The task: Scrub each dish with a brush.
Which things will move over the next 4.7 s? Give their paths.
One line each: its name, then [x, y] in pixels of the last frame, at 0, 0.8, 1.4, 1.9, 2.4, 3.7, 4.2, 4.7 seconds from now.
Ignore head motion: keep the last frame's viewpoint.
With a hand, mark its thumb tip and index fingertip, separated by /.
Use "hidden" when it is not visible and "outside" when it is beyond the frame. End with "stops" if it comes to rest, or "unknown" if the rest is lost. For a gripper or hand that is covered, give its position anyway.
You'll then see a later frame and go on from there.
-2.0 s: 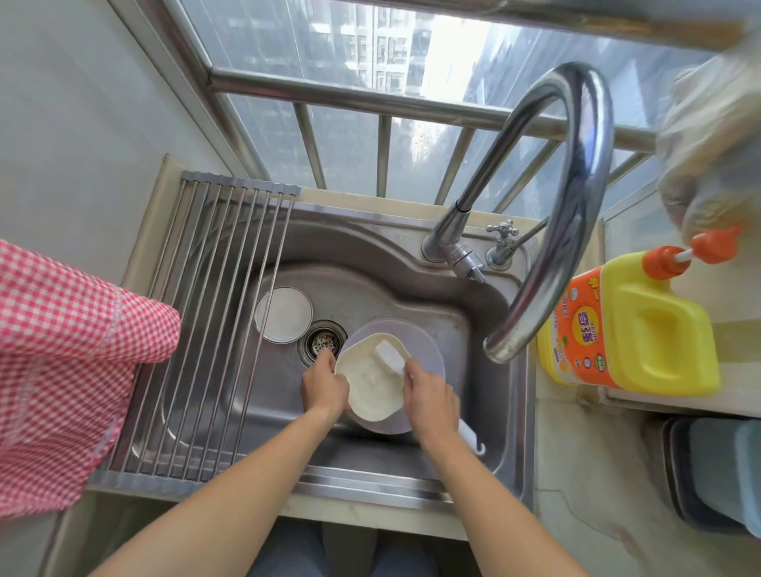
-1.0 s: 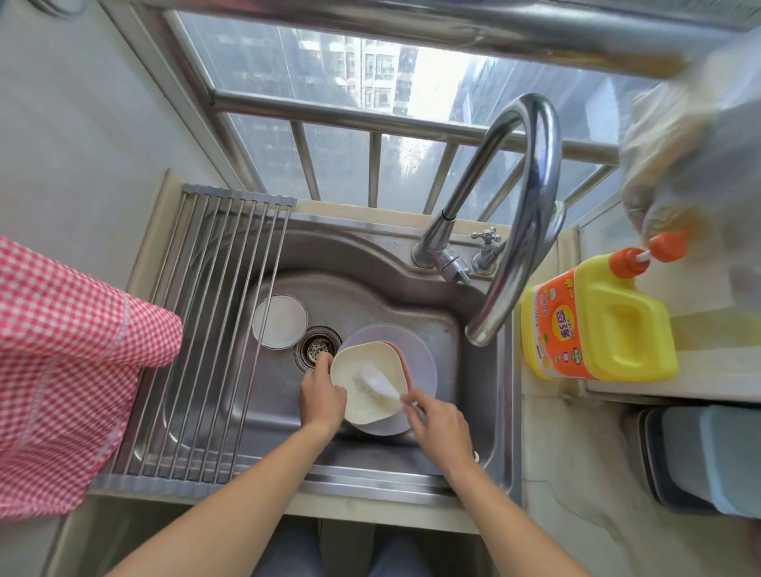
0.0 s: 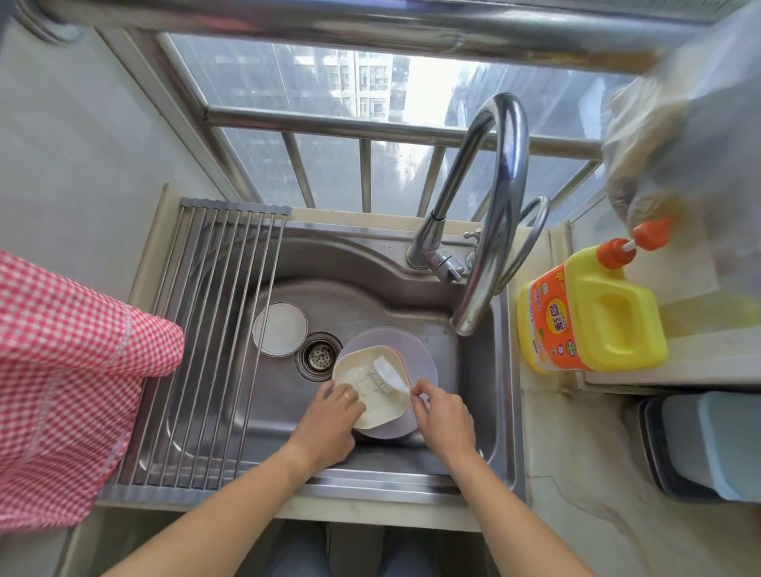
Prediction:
white dish brush: [402, 387] [391, 376] [390, 375] [378, 381] [405, 375] [397, 405] [383, 394] [383, 402]
cream square dish: [370, 387] [359, 390] [358, 393] [359, 394] [355, 388] [367, 403] [364, 372] [357, 386]
left hand: [343, 437]/[355, 415] [335, 379]/[343, 380] [339, 371]/[345, 371] [333, 372]/[343, 370] [334, 370]/[340, 375] [338, 384]/[347, 385] [337, 369]/[346, 363] [334, 376]/[327, 380]
right hand: [415, 395]/[418, 398] [408, 388]/[406, 392] [406, 387]/[406, 390] [398, 393]/[396, 397] [424, 385]/[419, 389] [411, 417]/[411, 414] [389, 410]/[388, 403] [394, 414]/[395, 414]

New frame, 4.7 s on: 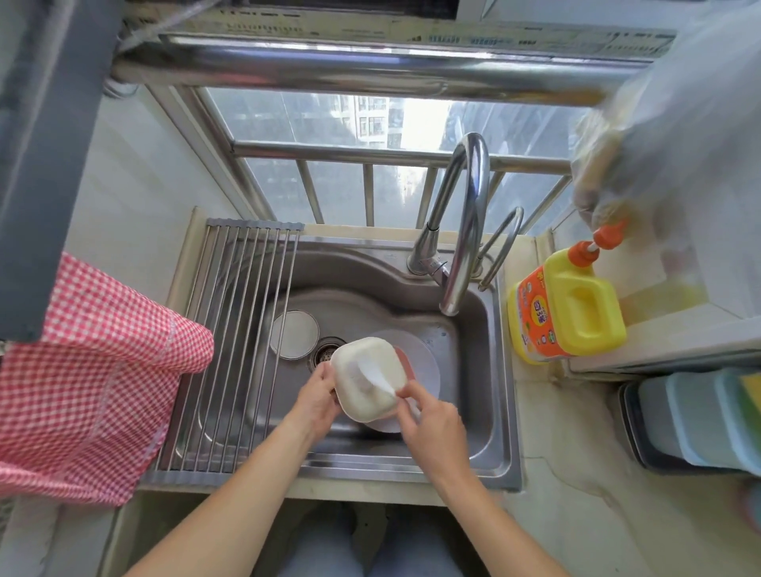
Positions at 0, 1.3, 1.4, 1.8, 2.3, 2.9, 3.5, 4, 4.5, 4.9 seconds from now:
white dish brush: [390, 389] [385, 356] [402, 353] [413, 355] [390, 353] [393, 362] [389, 358] [391, 353] [400, 362] [406, 356]
cream square dish: [366, 379] [365, 377] [365, 377] [365, 375] [364, 378] [369, 382] [374, 370] [362, 367] [358, 385] [349, 371]
left hand: [345, 371]/[339, 374] [341, 364]/[352, 368] [342, 364]/[352, 368] [342, 362]/[352, 366] [342, 362]/[352, 367] [352, 368]/[360, 370] [356, 354]/[364, 356] [337, 363]/[341, 361] [326, 367]/[336, 375] [316, 372]/[323, 365]
right hand: [400, 399]/[401, 400] [404, 360]/[402, 362] [417, 358]/[415, 361] [426, 358]/[424, 363] [407, 357]/[404, 359] [409, 370]/[406, 370] [397, 367]/[396, 363] [402, 365]/[400, 366] [413, 369]/[411, 372] [421, 362]/[418, 368]

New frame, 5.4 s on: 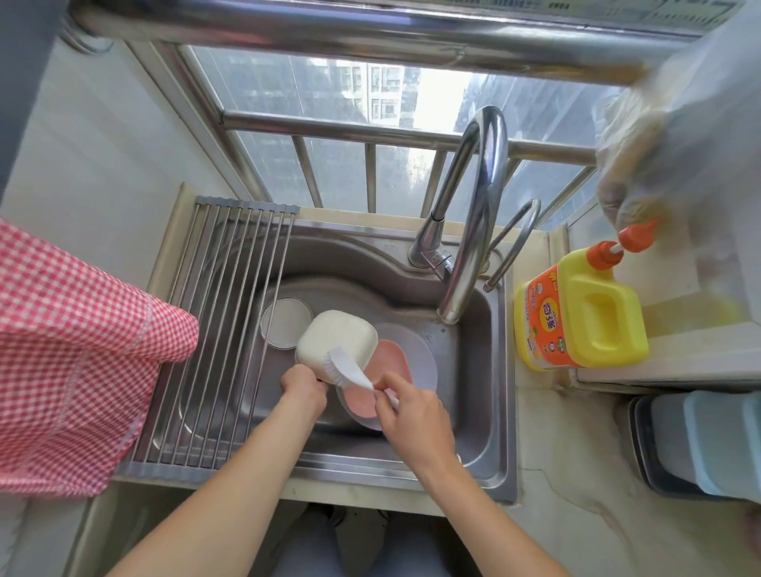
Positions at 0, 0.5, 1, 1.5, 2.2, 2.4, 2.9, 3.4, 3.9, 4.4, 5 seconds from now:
white dish brush: [366, 383] [393, 367] [396, 380] [393, 375] [385, 387] [401, 382] [400, 378] [400, 376] [386, 395] [400, 377] [380, 384]
cream square dish: [337, 345] [333, 317] [334, 300] [340, 305] stops
left hand: [310, 371]/[312, 356] [327, 328]/[329, 330] [333, 327]/[333, 330] [346, 401]/[343, 399] [337, 392]/[341, 390] [342, 393]/[346, 389] [339, 404]/[350, 397] [339, 399]/[346, 392] [341, 397]/[347, 392] [340, 399]/[348, 391] [343, 397]/[354, 387]
right hand: [379, 391]/[380, 390] [406, 372]/[403, 370] [407, 393]/[407, 371] [404, 386]/[401, 382] [401, 394]/[400, 390] [416, 392]/[410, 386] [421, 396]/[403, 364] [414, 387]/[403, 363] [396, 399]/[398, 397] [413, 389]/[406, 374] [396, 392]/[392, 392]

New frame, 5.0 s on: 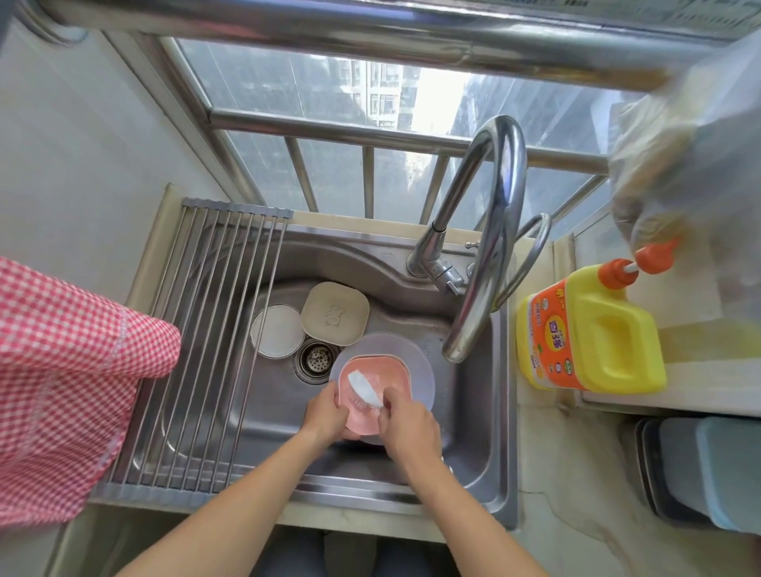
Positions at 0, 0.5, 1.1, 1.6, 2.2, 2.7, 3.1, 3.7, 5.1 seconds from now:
white dish brush: [376, 401] [378, 427] [402, 395] [401, 394] [380, 388] [406, 397] [371, 414] [403, 388] [387, 432]
right hand: [392, 409]/[388, 409] [399, 439]/[385, 426] [417, 417]/[404, 396] [419, 420]/[409, 400] [406, 404]/[391, 391] [421, 402]/[422, 404] [388, 417]/[385, 418] [426, 407]/[413, 388] [409, 435]/[409, 438]

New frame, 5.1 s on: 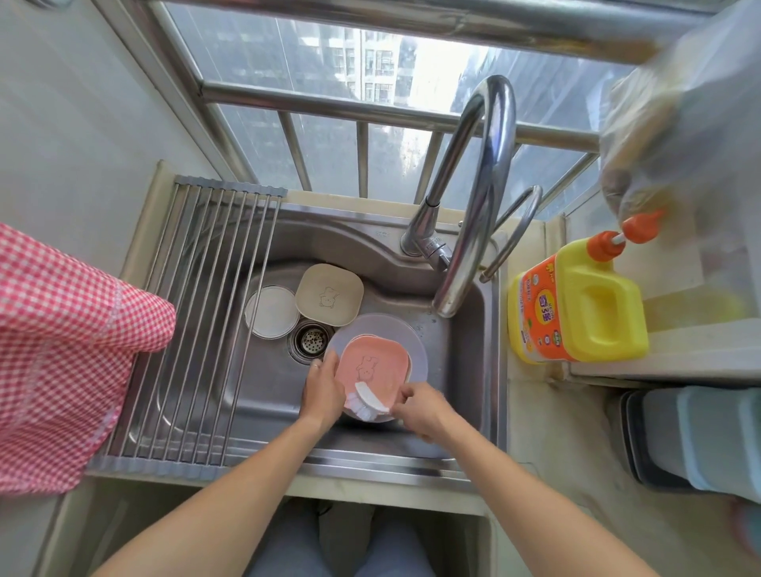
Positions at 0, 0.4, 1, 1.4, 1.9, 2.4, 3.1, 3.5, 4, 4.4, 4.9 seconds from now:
white dish brush: [380, 407] [398, 366] [399, 373] [395, 400] [371, 396] [399, 377] [397, 361] [381, 355] [400, 349] [384, 361] [368, 368]
pink square dish: [372, 374] [368, 374] [369, 377] [371, 378] [370, 384] [371, 382] [352, 371] [357, 375] [358, 370] [353, 377] [350, 386]
left hand: [329, 380]/[337, 376] [324, 383]/[333, 377] [323, 385]/[333, 378] [322, 387]/[332, 380] [322, 387]/[334, 385] [358, 409]/[361, 394] [335, 369]/[343, 374] [336, 368]/[347, 364] [336, 359]/[349, 358] [328, 366]/[337, 366] [322, 375]/[332, 369]
right hand: [403, 409]/[402, 412] [421, 376]/[407, 357] [416, 380]/[406, 371] [413, 401]/[411, 399] [391, 403]/[386, 403] [413, 378]/[411, 378] [418, 371]/[404, 367] [403, 364]/[392, 365] [409, 357]/[404, 356] [392, 371]/[390, 369] [382, 380]/[377, 375]

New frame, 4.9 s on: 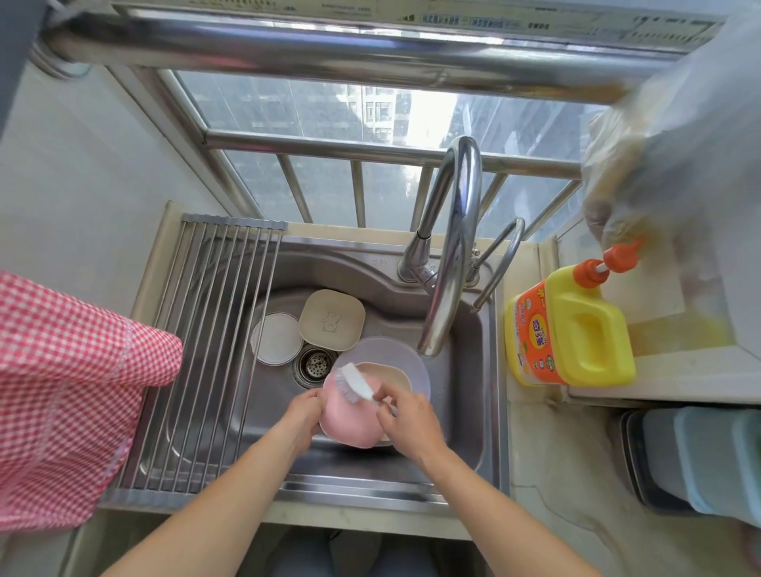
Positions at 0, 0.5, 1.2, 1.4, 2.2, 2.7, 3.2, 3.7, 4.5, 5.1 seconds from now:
white dish brush: [369, 394] [390, 410] [364, 416] [384, 407] [387, 376] [406, 375] [380, 377] [409, 392] [385, 389] [395, 374]
pink square dish: [353, 410] [352, 402] [354, 410] [356, 409] [358, 401] [358, 397] [357, 402] [356, 401] [359, 401] [360, 396]
left hand: [326, 400]/[335, 394] [325, 406]/[335, 391] [334, 411]/[342, 399] [335, 408]/[343, 398] [333, 397]/[345, 396] [335, 394]/[346, 394] [335, 395]/[345, 393] [333, 415]/[341, 394] [348, 415]/[351, 394] [346, 425]/[352, 395]
right hand: [383, 406]/[378, 400] [400, 422]/[394, 420] [374, 427]/[373, 427] [392, 420]/[389, 418] [405, 385]/[399, 386] [418, 378]/[412, 382] [398, 385]/[391, 387] [423, 398]/[415, 400] [400, 400]/[394, 396] [404, 380]/[400, 379]

